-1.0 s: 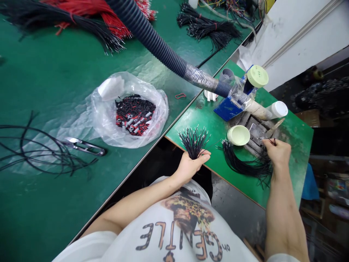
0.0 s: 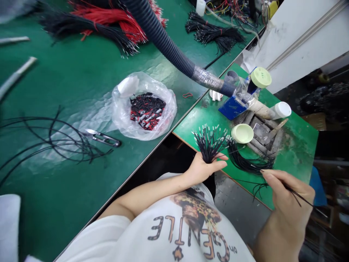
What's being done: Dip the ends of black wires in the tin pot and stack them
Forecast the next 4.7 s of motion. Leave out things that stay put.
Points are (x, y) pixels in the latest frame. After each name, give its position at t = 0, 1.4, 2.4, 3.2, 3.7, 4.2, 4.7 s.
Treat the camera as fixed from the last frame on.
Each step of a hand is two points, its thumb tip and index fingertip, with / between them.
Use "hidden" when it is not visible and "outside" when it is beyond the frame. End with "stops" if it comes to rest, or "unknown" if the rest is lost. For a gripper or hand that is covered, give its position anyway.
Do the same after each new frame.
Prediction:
large bundle of black wires: (209, 148) (210, 154) (209, 155) (198, 149) (192, 149) (203, 156) (195, 152)
small bunch of black wires: (289, 189) (252, 197) (248, 195) (293, 173) (244, 154) hidden hidden
left hand: (229, 163)/(225, 161) (230, 177)/(228, 174) (231, 180)/(225, 178) (215, 163)/(214, 163) (207, 159)/(209, 163) (213, 169)/(206, 178) (207, 158)/(208, 180)
right hand: (264, 173)/(264, 174) (232, 181)/(230, 179) (229, 178)/(227, 183) (270, 165)/(276, 165) (236, 152)/(240, 147) (210, 160)/(211, 167) (211, 159)/(208, 161)

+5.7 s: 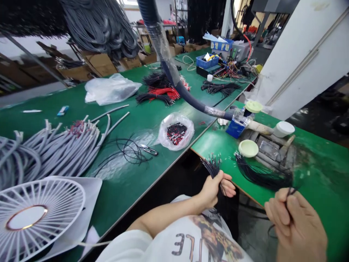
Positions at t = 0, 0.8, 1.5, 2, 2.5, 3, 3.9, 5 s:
large bundle of black wires: (213, 170) (233, 171) (217, 161) (213, 153) (210, 152) stops
small bunch of black wires: (288, 205) (258, 200) (235, 184) (231, 170) (228, 167) (228, 166) (229, 165) (267, 149)
left hand: (225, 170)/(232, 180) (255, 181)/(248, 183) (235, 169)/(230, 174) (230, 160)/(227, 166) (227, 158)/(226, 166) (226, 156)/(225, 164) (227, 157)/(227, 161) (225, 154)/(226, 157)
right hand: (279, 190)/(274, 197) (253, 191)/(249, 200) (234, 184)/(233, 196) (230, 171)/(227, 176) (227, 167)/(225, 174) (228, 166)/(226, 173) (229, 166)/(227, 171) (253, 149)/(259, 155)

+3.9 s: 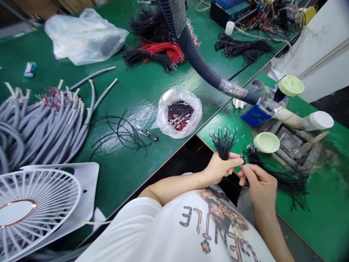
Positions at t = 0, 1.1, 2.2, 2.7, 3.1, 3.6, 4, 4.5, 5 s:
large bundle of black wires: (224, 147) (223, 142) (223, 142) (223, 144) (223, 144) (223, 143) (236, 151) stops
small bunch of black wires: (245, 167) (294, 151) (309, 153) (320, 158) (322, 165) (326, 178) (271, 177) (258, 174) (261, 170)
left hand: (244, 160)/(242, 161) (241, 152)/(240, 154) (241, 152)/(240, 155) (241, 153)/(240, 156) (242, 153)/(239, 155) (242, 153)/(239, 156) (258, 166)/(255, 166) (260, 165)/(249, 166) (259, 164)/(249, 164)
right hand: (244, 168)/(239, 172) (275, 147)/(280, 154) (287, 145)/(292, 153) (298, 144)/(301, 153) unknown

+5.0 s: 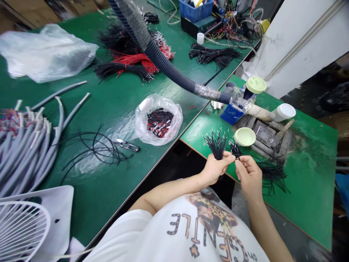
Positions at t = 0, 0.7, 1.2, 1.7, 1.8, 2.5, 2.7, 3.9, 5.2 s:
large bundle of black wires: (217, 148) (209, 144) (209, 143) (209, 143) (208, 145) (213, 155) (214, 157) (210, 153) (196, 154)
small bunch of black wires: (240, 162) (286, 146) (280, 144) (301, 147) (283, 151) hidden hidden hidden hidden
small bunch of black wires: hidden hidden hidden hidden hidden hidden hidden (225, 156) (213, 153)
left hand: (236, 156)/(230, 158) (226, 150)/(224, 154) (227, 149)/(225, 153) (225, 151)/(224, 154) (223, 152)/(222, 156) (226, 168)/(228, 177) (225, 170)/(221, 184) (221, 158)/(223, 172) (205, 159)/(213, 167)
right hand: (236, 161)/(237, 164) (277, 139)/(277, 139) (271, 137)/(271, 137) (290, 146)/(294, 144) (274, 148)/(275, 146) (227, 164)/(224, 165) (221, 161)/(222, 167) (223, 159)/(222, 162) (181, 111)/(176, 110)

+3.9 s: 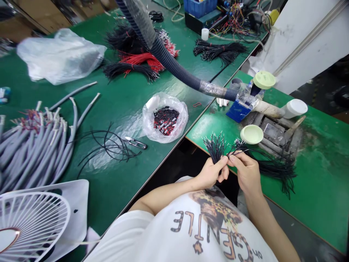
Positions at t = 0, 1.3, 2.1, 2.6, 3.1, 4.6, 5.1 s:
large bundle of black wires: (216, 151) (202, 152) (208, 150) (202, 146) (199, 140) (209, 148) (208, 147)
small bunch of black wires: (231, 154) (219, 151) (224, 152) (274, 169) (277, 180) (229, 167) (227, 162)
left hand: (227, 156)/(229, 170) (211, 157)/(220, 165) (219, 154)/(220, 176) (211, 146)/(218, 154) (214, 143)/(218, 148) (227, 158)/(227, 161) (226, 157)/(226, 161)
right hand: (230, 157)/(229, 160) (187, 108)/(182, 108) (222, 153)/(221, 159) (262, 160)/(261, 167) (269, 177)/(271, 186) (229, 163)/(226, 166) (227, 163)/(225, 169)

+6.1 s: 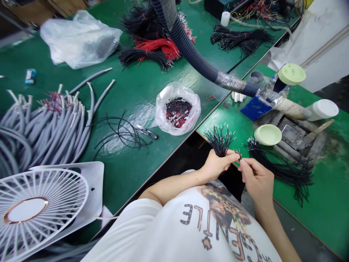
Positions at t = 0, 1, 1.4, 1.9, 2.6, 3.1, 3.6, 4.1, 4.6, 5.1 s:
small bunch of black wires: (241, 161) (242, 159) (243, 161) (306, 182) (289, 140) (288, 140) (332, 146) (327, 148) (322, 147) outside
left hand: (241, 155)/(239, 159) (242, 155)/(240, 158) (243, 154)/(239, 157) (242, 152)/(241, 154) (240, 148)/(239, 151) stops
right hand: (242, 163)/(237, 166) (242, 162)/(239, 166) (244, 162)/(240, 165) (294, 173)/(294, 176) (272, 137)/(276, 142) (271, 138)/(274, 142) (307, 137)/(313, 145) (300, 138)/(306, 144) (296, 137)/(302, 143) (333, 152)/(337, 159)

